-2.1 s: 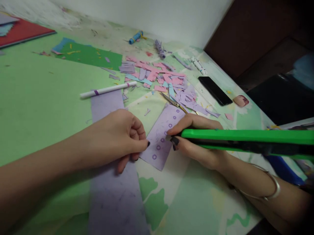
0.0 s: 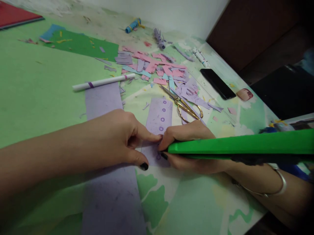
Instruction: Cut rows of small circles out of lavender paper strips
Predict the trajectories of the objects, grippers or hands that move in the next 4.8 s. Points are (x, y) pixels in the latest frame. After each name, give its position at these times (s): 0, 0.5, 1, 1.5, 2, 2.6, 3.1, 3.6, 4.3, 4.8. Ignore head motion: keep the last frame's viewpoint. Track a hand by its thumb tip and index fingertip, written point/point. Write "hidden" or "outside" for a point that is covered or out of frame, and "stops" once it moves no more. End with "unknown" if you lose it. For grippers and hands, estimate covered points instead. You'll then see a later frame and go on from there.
green utility knife: (240, 146) (246, 145) (244, 147) (254, 138) (255, 140) (241, 121) (240, 122) (236, 121) (237, 121) (241, 126)
short lavender paper strip with drawn circles: (158, 131) (158, 132) (158, 132) (158, 131) (156, 125) (153, 118) stops
left hand: (148, 160)/(156, 155) (145, 163)/(156, 154) (143, 164)/(157, 154) (146, 174)/(150, 159) (156, 161)/(155, 138) (156, 150)/(156, 129) (153, 147)/(157, 130) stops
right hand: (168, 157)/(165, 157) (169, 155)/(165, 157) (170, 156)/(166, 158) (170, 156)/(164, 158) (171, 154)/(164, 150) (170, 139)/(165, 138) (171, 139)/(165, 139) (171, 141)/(165, 139) (172, 140)/(166, 138) (169, 141)/(164, 139)

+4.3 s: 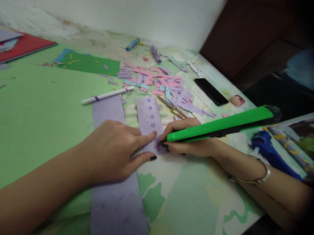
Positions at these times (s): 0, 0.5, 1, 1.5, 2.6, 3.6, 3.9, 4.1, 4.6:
green utility knife: (222, 127) (225, 131) (222, 127) (222, 127) (224, 126) (215, 120) (218, 118) (221, 126) (217, 122)
short lavender paper strip with drawn circles: (150, 125) (150, 125) (150, 125) (150, 126) (146, 128) (143, 119) (145, 118) (145, 119) (145, 122)
left hand: (152, 153)/(156, 137) (152, 153)/(155, 137) (152, 153)/(156, 137) (151, 153)/(156, 137) (153, 158)/(154, 140) (153, 149)/(151, 142) (153, 155)/(158, 153) (178, 170)/(176, 153) (192, 174)/(172, 150)
right hand: (169, 145)/(162, 143) (165, 147)/(161, 145) (167, 146)/(163, 144) (167, 146)/(163, 145) (168, 147)/(164, 144) (169, 134)/(166, 131) (169, 126)/(166, 122) (169, 128)/(166, 120) (168, 126)/(165, 126)

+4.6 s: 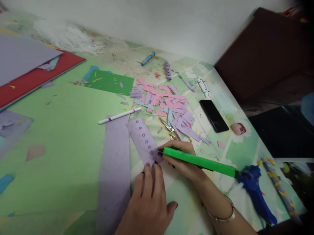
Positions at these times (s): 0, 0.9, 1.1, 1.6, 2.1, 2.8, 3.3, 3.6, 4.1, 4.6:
green utility knife: (200, 162) (203, 160) (202, 169) (198, 173) (199, 174) (203, 177) (204, 178) (204, 178) (205, 177) (206, 168)
left hand: (173, 196)/(162, 172) (168, 194)/(160, 170) (167, 193)/(160, 169) (166, 193)/(159, 170) (166, 193)/(159, 169) (165, 192)/(159, 169) (165, 194)/(160, 170) (165, 191)/(159, 170) (166, 191)/(160, 172) (161, 185)/(157, 167)
right hand: (161, 154)/(159, 153) (162, 161)/(161, 157) (161, 166)/(159, 159) (165, 160)/(158, 160) (163, 161)/(158, 160) (161, 163)/(158, 160) (161, 163)/(159, 160) (161, 164)/(160, 160) (160, 161)/(160, 159) (164, 156)/(163, 153)

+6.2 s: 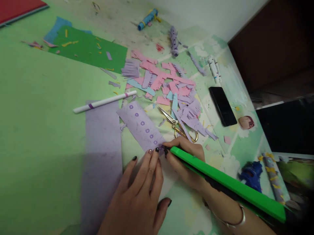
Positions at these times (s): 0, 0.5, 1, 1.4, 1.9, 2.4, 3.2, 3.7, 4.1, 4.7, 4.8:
green utility knife: (227, 183) (228, 184) (223, 184) (232, 178) (230, 179) (229, 169) (229, 164) (230, 166) (231, 170) stops
short lavender paper strip with drawn circles: (142, 129) (142, 129) (138, 128) (140, 133) (136, 140) (136, 150) stops
left hand: (170, 195)/(163, 163) (170, 194)/(164, 164) (169, 196)/(170, 173) (137, 150)/(122, 122) (109, 128)/(103, 116) (120, 153)/(132, 144) unknown
right hand: (170, 152)/(165, 148) (170, 152)/(164, 149) (170, 152)/(164, 146) (170, 154)/(165, 153) (171, 152)/(165, 151) (171, 151)/(166, 148) (173, 153)/(170, 151) stops

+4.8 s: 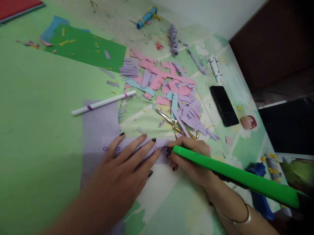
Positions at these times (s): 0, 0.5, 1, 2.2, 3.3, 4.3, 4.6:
green utility knife: (235, 175) (236, 180) (231, 165) (235, 172) (236, 175) (234, 172) (235, 178)
short lavender paper strip with drawn circles: (137, 151) (137, 151) (136, 159) (136, 158) (136, 158) (137, 166) (137, 166)
left hand: (153, 169)/(165, 152) (153, 169)/(164, 152) (157, 184)/(163, 160) (147, 173)/(161, 158) (146, 172)/(162, 158) (144, 181)/(160, 159) (146, 182)/(160, 160)

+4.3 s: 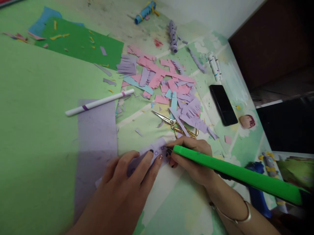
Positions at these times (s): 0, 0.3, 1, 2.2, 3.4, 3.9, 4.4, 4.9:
green utility knife: (235, 174) (237, 180) (233, 165) (234, 168) (236, 171) (236, 170) (239, 174) (235, 176)
short lavender paper strip with drawn circles: (135, 167) (135, 167) (156, 180) stops
left hand: (143, 182)/(159, 160) (145, 183)/(159, 161) (160, 185)/(164, 163) (162, 185)/(164, 163) (164, 185)/(165, 165) (162, 184)/(165, 164) (163, 187)/(166, 164) (163, 188)/(166, 164)

